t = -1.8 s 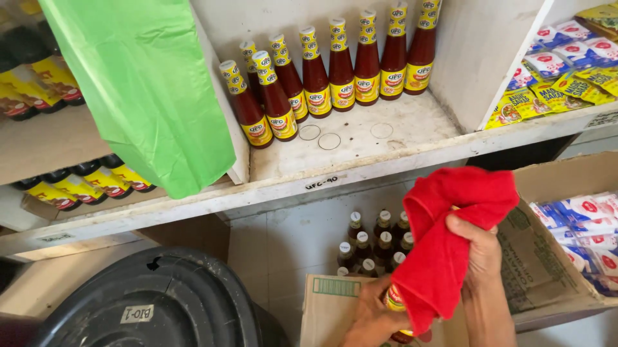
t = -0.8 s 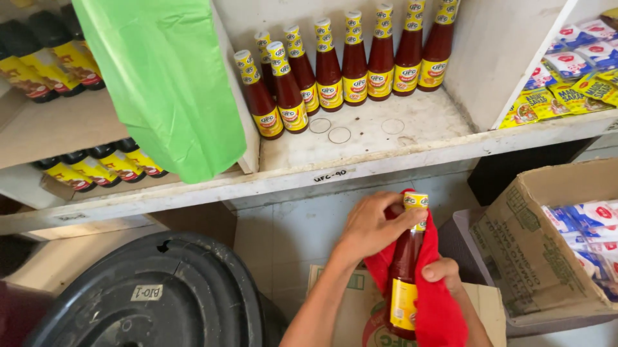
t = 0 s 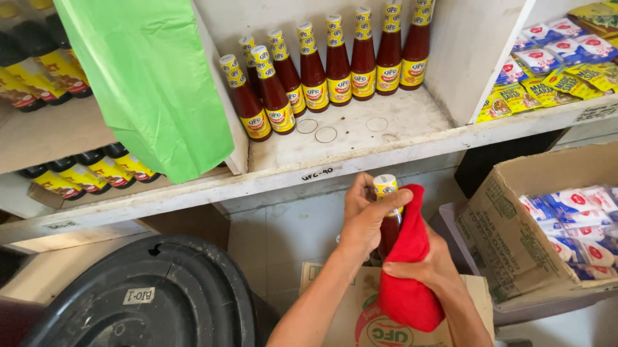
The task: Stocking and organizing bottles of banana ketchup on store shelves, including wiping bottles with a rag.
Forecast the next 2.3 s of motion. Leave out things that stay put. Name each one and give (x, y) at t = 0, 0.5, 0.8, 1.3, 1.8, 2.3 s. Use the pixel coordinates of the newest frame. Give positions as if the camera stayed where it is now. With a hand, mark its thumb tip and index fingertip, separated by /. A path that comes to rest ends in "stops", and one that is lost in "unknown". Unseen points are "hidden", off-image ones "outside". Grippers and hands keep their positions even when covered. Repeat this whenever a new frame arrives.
red rag: (409, 270) (423, 246) (446, 241) (434, 282) (439, 278) (447, 258)
banana ketchup bottle: (391, 227) (382, 216) (383, 221) (396, 234) (383, 227) (388, 227)
left hand: (406, 195)/(382, 189) (361, 174)/(344, 174) (345, 183)/(342, 184) (361, 197)/(354, 186) (336, 190)/(348, 178) (345, 201)/(363, 181)
right hand: (388, 267)/(395, 215) (384, 259)/(427, 228) (470, 248)/(461, 225) (457, 246)/(408, 237) (448, 252)/(400, 252) (454, 240)/(448, 224)

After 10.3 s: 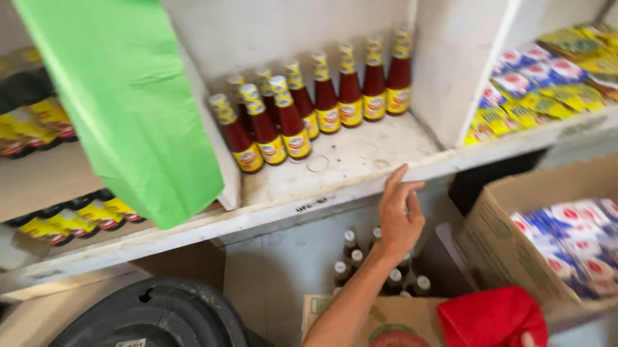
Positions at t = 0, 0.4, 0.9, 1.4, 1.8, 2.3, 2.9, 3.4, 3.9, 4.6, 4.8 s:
red rag: hidden outside outside outside outside outside outside (476, 328) (470, 292) (457, 284) (438, 293)
banana ketchup bottle: hidden hidden outside outside outside outside outside (485, 323) (456, 308) (440, 279) (431, 263)
left hand: (414, 196)/(418, 185) (480, 290)/(495, 284) outside outside outside outside outside/(506, 345) outside outside/(412, 304) (412, 330)/(397, 283) (414, 313)/(390, 269)

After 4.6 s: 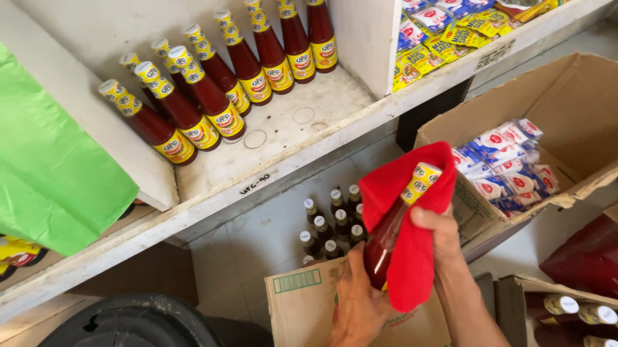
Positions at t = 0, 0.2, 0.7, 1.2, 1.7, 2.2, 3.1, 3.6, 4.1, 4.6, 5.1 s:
red rag: (413, 227) (398, 239) (410, 267) (396, 262) (373, 241) (402, 225) (381, 272) (395, 238) (377, 244) (360, 244) (374, 163)
banana ketchup bottle: (394, 229) (384, 216) (377, 257) (360, 234) (331, 209) (335, 215) (342, 225) (343, 222) (337, 201) (330, 194) (327, 187)
left hand: (383, 278)/(362, 239) (383, 262)/(353, 228) (363, 210)/(352, 192) (366, 183)/(354, 184) (316, 168)/(298, 182) (287, 175)/(284, 179) (282, 197)/(286, 192) (283, 199)/(279, 197) (303, 187)/(294, 153) (324, 175)/(309, 150) (342, 183)/(327, 156)
right hand: (407, 217)/(402, 184) (382, 231)/(386, 203) (407, 259)/(367, 226) (393, 257)/(358, 237) (346, 261)/(360, 219) (368, 249)/(384, 224) (416, 240)/(379, 226) (426, 214)/(393, 201) (394, 197)/(362, 201) (369, 189)/(338, 202) (367, 185)/(364, 161)

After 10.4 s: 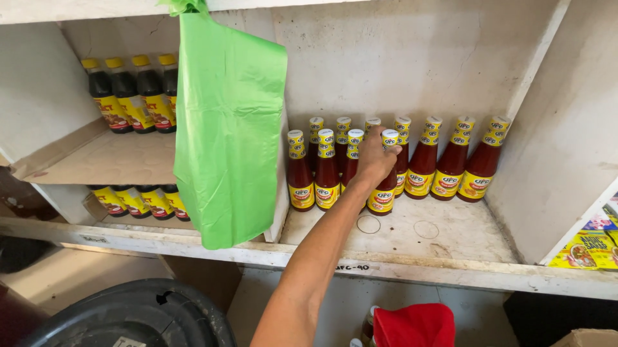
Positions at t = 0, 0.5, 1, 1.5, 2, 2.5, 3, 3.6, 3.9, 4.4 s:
left hand: (398, 146)/(385, 130) (398, 149)/(383, 127) (401, 189)/(388, 161) (441, 298)/(442, 284) outside outside outside outside outside outside

